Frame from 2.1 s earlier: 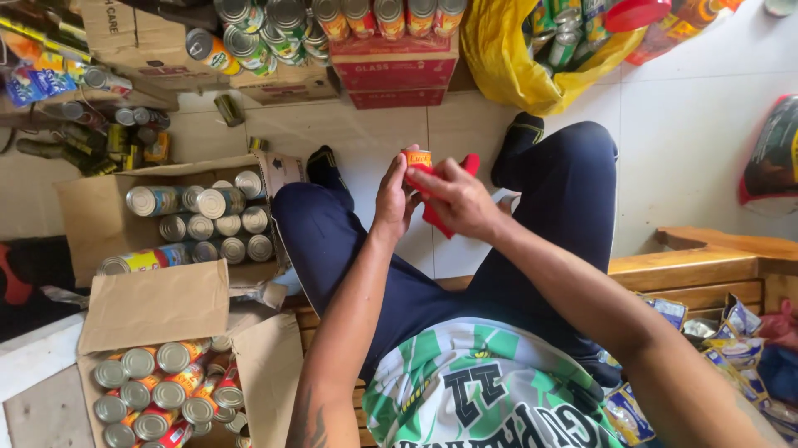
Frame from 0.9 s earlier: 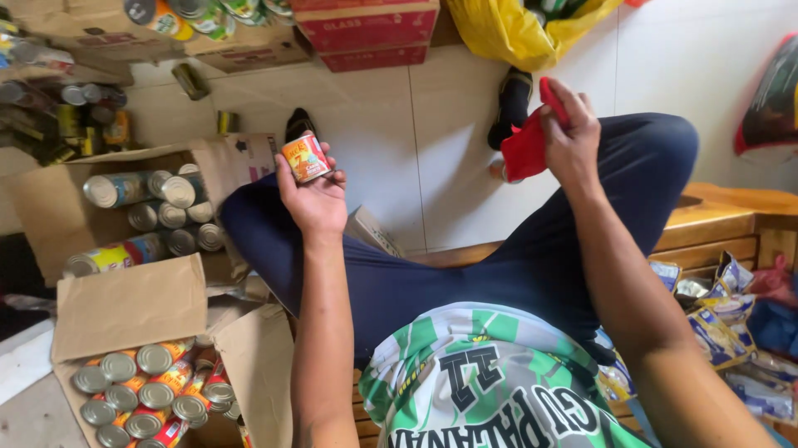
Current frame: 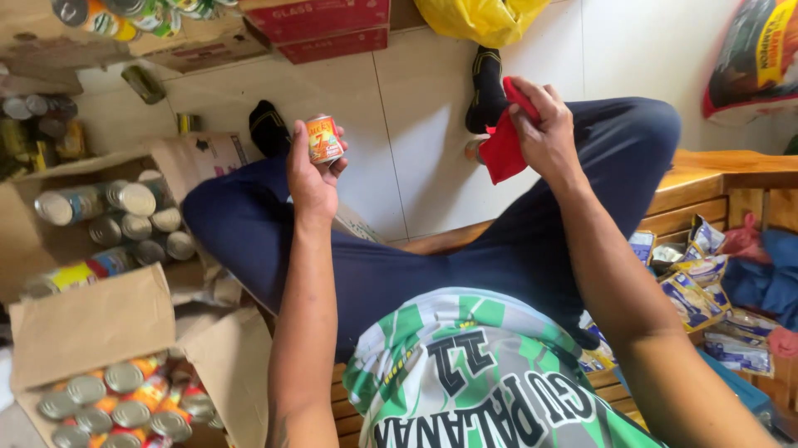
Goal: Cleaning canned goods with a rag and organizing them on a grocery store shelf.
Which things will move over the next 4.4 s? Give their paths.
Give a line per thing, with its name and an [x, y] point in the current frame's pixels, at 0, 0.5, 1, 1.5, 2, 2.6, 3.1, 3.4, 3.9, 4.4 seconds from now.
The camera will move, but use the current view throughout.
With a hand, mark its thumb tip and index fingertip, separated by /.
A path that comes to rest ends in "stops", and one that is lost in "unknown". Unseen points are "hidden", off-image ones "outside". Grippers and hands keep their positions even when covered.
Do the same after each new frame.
small orange-labeled can: [324, 139] [330, 160] [306, 133] [299, 145] [314, 131] [240, 33] outside outside outside outside
red rag: [505, 144] [475, 152] [479, 157] [474, 188] [476, 163] [346, 61] [287, 15] [266, 48] [283, 39] [283, 40]
left hand: [296, 127]/[321, 120] [316, 138]/[324, 106] [290, 114]/[303, 95] [285, 130]/[298, 113] [304, 110]/[311, 92] [219, 20]/outside [256, 21]/outside outside [236, 11]/outside [247, 18]/outside
right hand: [515, 107]/[509, 81] [469, 121]/[466, 90] [482, 124]/[476, 97] [472, 152]/[462, 121] [467, 124]/[462, 87] outside outside outside outside [245, 1]/outside

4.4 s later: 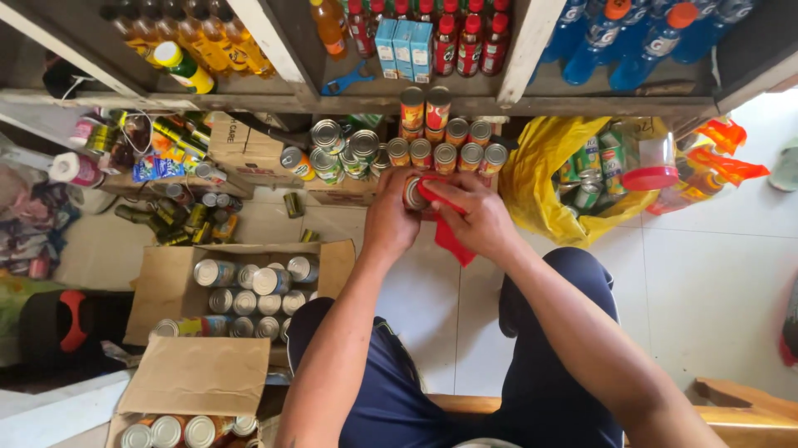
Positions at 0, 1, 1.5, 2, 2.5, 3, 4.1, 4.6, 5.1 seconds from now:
right hand: [435, 207]/[424, 186] [432, 209]/[423, 186] [430, 217]/[414, 200] [428, 220]/[413, 200] [433, 213]/[422, 186] [432, 220]/[419, 195] [433, 204]/[437, 187] [432, 223]/[432, 206] [446, 207]/[447, 181]

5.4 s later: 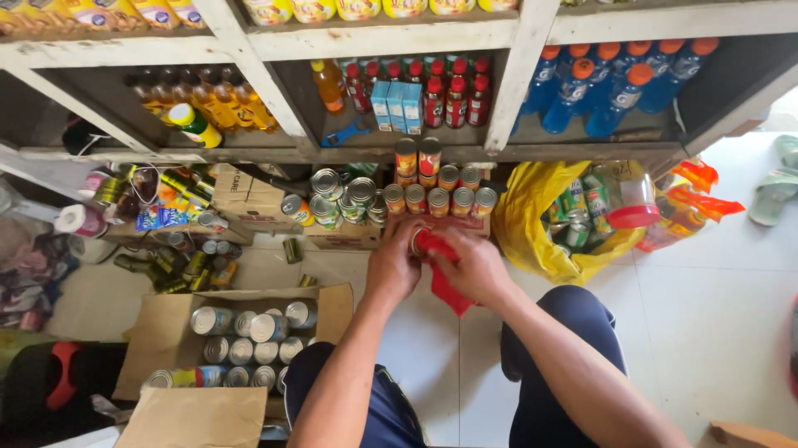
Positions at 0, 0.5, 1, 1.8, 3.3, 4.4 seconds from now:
right hand: [428, 256]/[438, 244] [429, 262]/[426, 246] [427, 263]/[429, 248] [438, 252]/[441, 229] [436, 248]/[440, 225] [432, 249]/[431, 235]

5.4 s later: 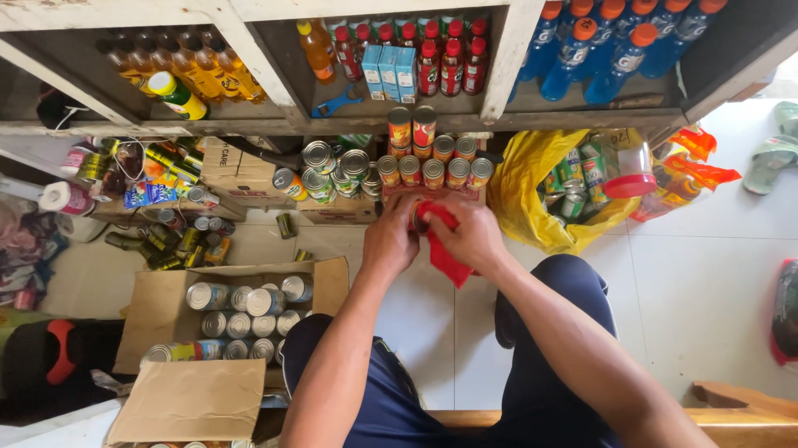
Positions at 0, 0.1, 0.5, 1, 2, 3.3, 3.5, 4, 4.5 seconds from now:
right hand: [428, 220]/[429, 207] [423, 241]/[422, 225] [422, 239]/[422, 223] [432, 218]/[434, 201] [435, 218]/[438, 201] [431, 219]/[433, 202] [422, 237]/[422, 219] [428, 223]/[431, 205] [426, 229]/[426, 213]

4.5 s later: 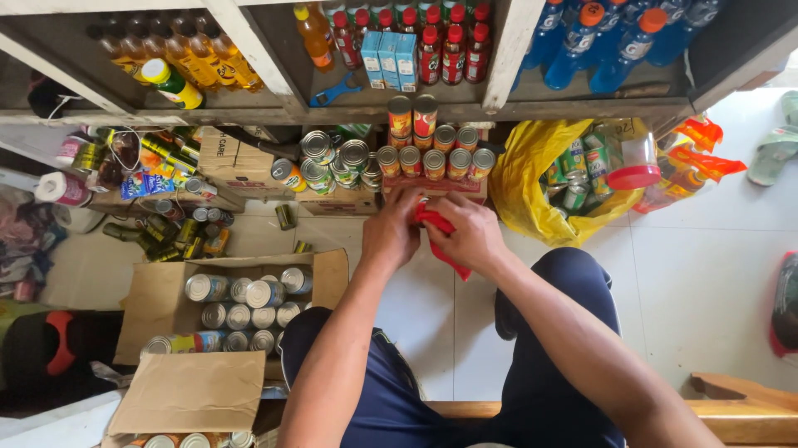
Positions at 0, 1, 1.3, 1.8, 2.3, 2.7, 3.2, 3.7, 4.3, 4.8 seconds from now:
small orange-labeled can: [420, 208] [419, 212] [417, 209] [421, 213] [418, 207] [420, 209] [402, 195] [405, 197] [411, 201] [412, 195]
red rag: [441, 241] [449, 243] [448, 246] [446, 247] [444, 255] [444, 259] [450, 244] [442, 253] [452, 244] [448, 252]
left hand: [412, 231]/[425, 195] [416, 226]/[426, 193] [415, 223]/[422, 189] [417, 232]/[430, 198] [415, 228]/[423, 192] [415, 232]/[425, 193] [408, 186]/[401, 180] [393, 178]/[401, 183] [412, 182]/[414, 184] [416, 177]/[416, 180]

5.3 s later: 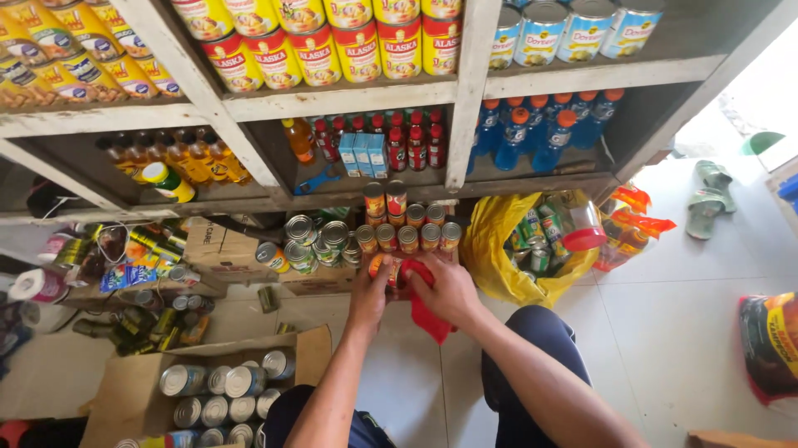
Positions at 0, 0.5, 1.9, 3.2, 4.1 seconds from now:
left hand: [389, 253]/[390, 253] [388, 255]/[392, 258] [376, 254]/[376, 259] stops
right hand: [410, 278]/[412, 259] [403, 297]/[414, 292] [400, 287]/[404, 276] [403, 281]/[403, 269] [395, 294]/[389, 283]

